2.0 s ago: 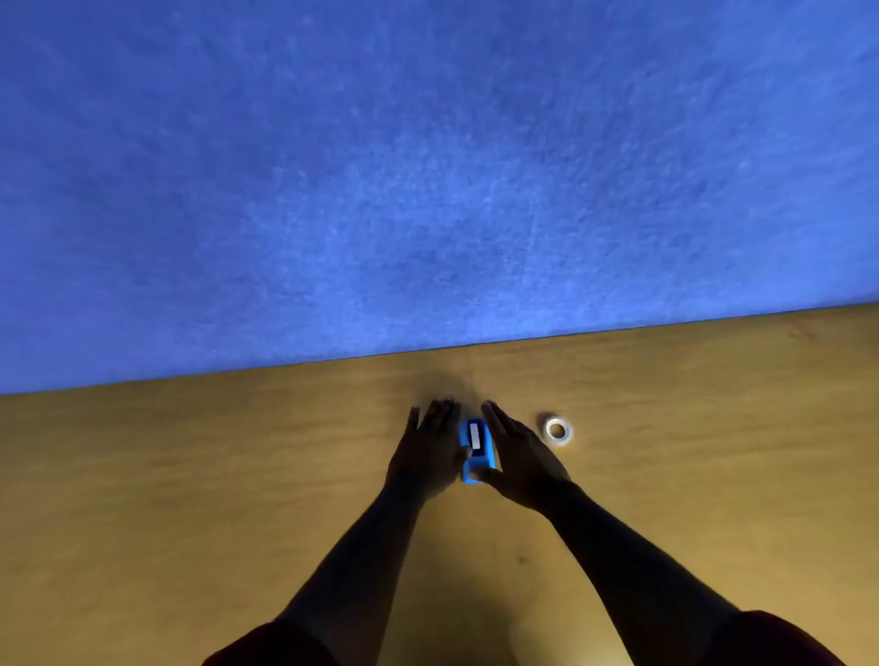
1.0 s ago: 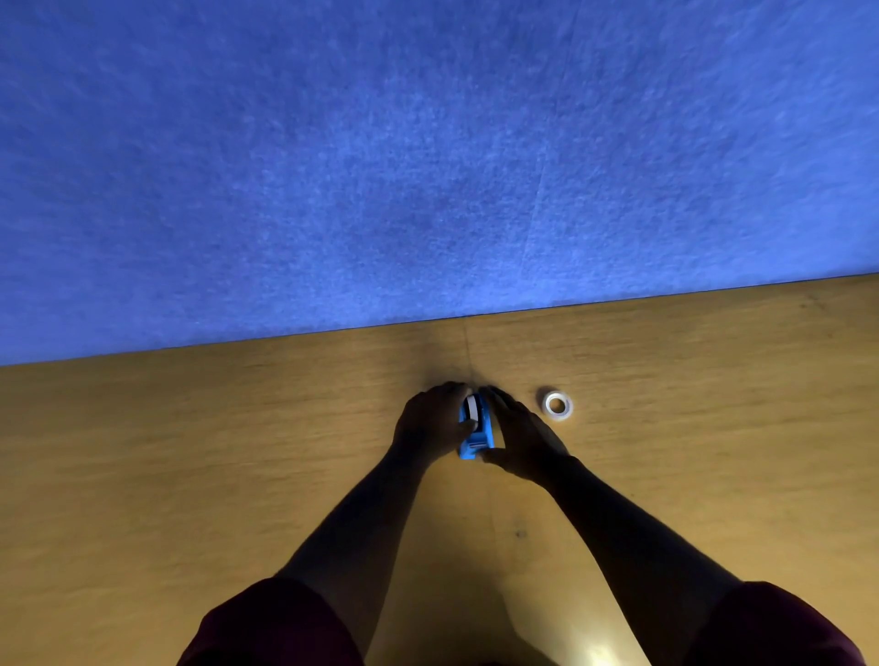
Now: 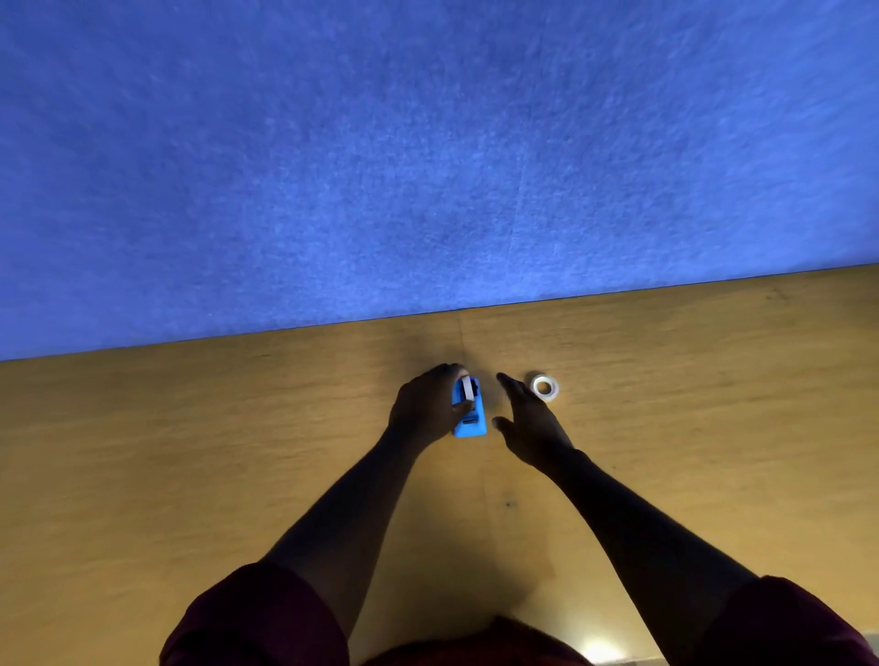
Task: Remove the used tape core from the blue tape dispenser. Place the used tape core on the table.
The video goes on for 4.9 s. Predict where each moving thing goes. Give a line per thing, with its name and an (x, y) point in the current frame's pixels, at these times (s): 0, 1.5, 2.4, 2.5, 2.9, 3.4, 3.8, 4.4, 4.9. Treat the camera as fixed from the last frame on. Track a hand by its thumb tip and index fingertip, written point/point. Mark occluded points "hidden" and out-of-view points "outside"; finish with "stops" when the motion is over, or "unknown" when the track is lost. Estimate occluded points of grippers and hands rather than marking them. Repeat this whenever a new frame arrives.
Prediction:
white empty tape core: (467, 389) (478, 401) (473, 396) (474, 394) (474, 408) (472, 395) (472, 388) (449, 360) (453, 347)
black dispenser spindle: hidden hidden hidden hidden hidden (462, 397) (465, 390) (501, 377) (505, 379)
left hand: (472, 403)/(464, 369) (465, 406)/(467, 386) (474, 400)/(467, 388) (474, 399)/(466, 388) (469, 405)/(466, 395) (465, 402)/(468, 374) (480, 403)/(473, 382) (460, 369)/(448, 354) (458, 362)/(456, 342)
right hand: (493, 424)/(500, 374) (485, 406)/(482, 403) (473, 400)/(474, 397) (472, 400)/(477, 397) (478, 401)/(476, 400) (481, 405)/(474, 388) (482, 390)/(476, 395) (507, 375)/(507, 374) (512, 379)/(510, 378)

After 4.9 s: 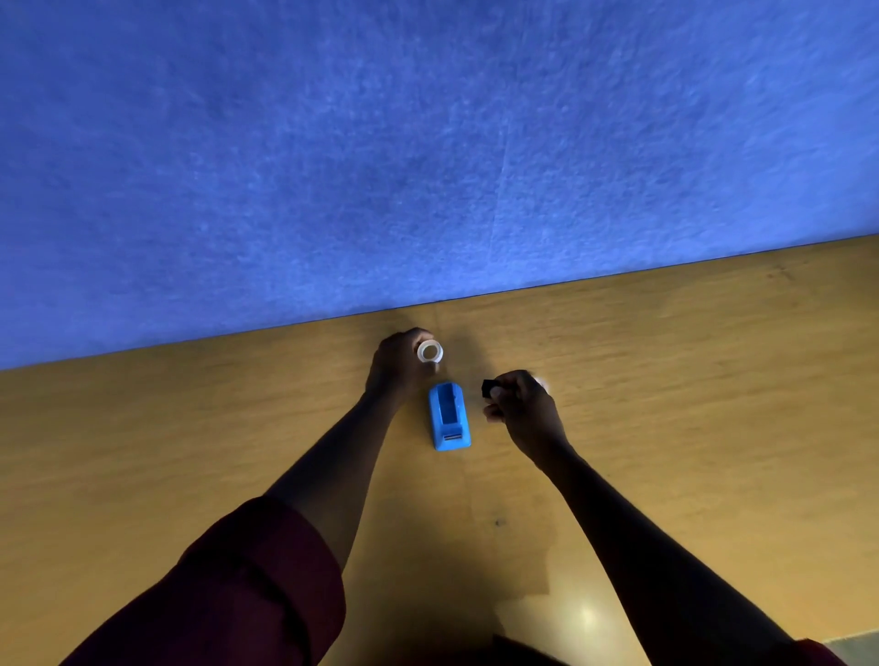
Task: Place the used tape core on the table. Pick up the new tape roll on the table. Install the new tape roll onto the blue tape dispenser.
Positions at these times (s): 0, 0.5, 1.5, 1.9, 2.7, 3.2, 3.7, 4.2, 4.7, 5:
full clear tape roll: (541, 384) (541, 384) (541, 384) (541, 384) (528, 386) (519, 381) (467, 384) (461, 391) (454, 396) (451, 396)
black dispenser spindle: (489, 389) (491, 389) (472, 395) (463, 405) (441, 397) (441, 394) (450, 392) (448, 395) stops
left hand: (436, 368)/(433, 344) (435, 359)/(434, 331) (455, 413)/(456, 380) (461, 422)/(462, 397) (439, 410)/(439, 389) (440, 407)/(440, 386) (447, 404)/(444, 385) (449, 405)/(445, 385) (445, 404)/(444, 385) (443, 407)/(439, 388)
right hand: (497, 388)/(495, 387) (499, 390)/(497, 389) (485, 399)/(477, 391) (474, 410)/(470, 399) (523, 400)/(531, 371) (509, 396)/(519, 363) (461, 406)/(468, 369) (457, 413)/(460, 374) (453, 419)/(450, 378) (449, 418)/(447, 379)

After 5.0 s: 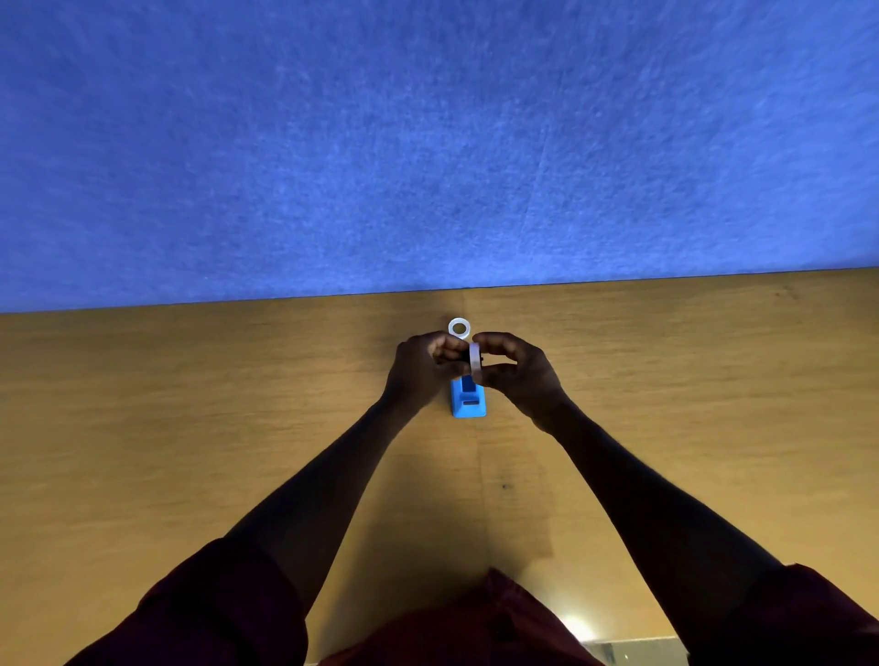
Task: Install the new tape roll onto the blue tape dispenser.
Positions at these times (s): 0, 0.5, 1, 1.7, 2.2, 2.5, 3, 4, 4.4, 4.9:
left hand: (468, 367)/(466, 351) (463, 386)/(459, 338) (478, 383)/(469, 346) (474, 381)/(466, 347) (474, 382)/(468, 350) (474, 386)/(468, 351) (476, 392)/(466, 343) (473, 386)/(466, 357) stops
right hand: (473, 377)/(474, 343) (470, 375)/(473, 346) (472, 378)/(477, 353) (476, 423)/(487, 365) (476, 413)/(485, 363) (475, 412)/(484, 363) (476, 390)/(484, 363) (472, 377)/(474, 362) (470, 374)/(471, 359) (472, 370)/(470, 358)

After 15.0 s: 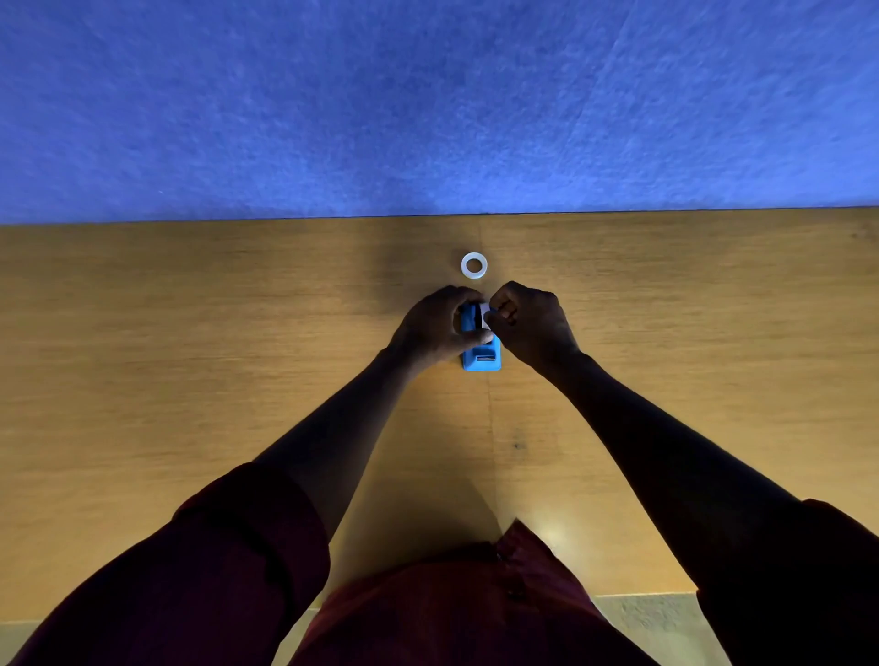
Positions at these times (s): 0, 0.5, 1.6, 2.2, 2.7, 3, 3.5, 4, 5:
left hand: (488, 336)/(481, 303) (486, 340)/(478, 305) (487, 341)/(478, 305) (488, 341)/(480, 308) (487, 340)/(477, 305) (488, 340)/(479, 306) (489, 340)/(478, 304) (487, 355)/(477, 299) (482, 374)/(473, 301)
right hand: (488, 316)/(494, 309) (492, 308)/(487, 309) (491, 314)/(487, 313) (489, 305)/(487, 307) (491, 300)/(490, 305) (493, 307)/(488, 307) (488, 308)/(490, 301) (491, 306)/(496, 307) (498, 332)/(499, 326)

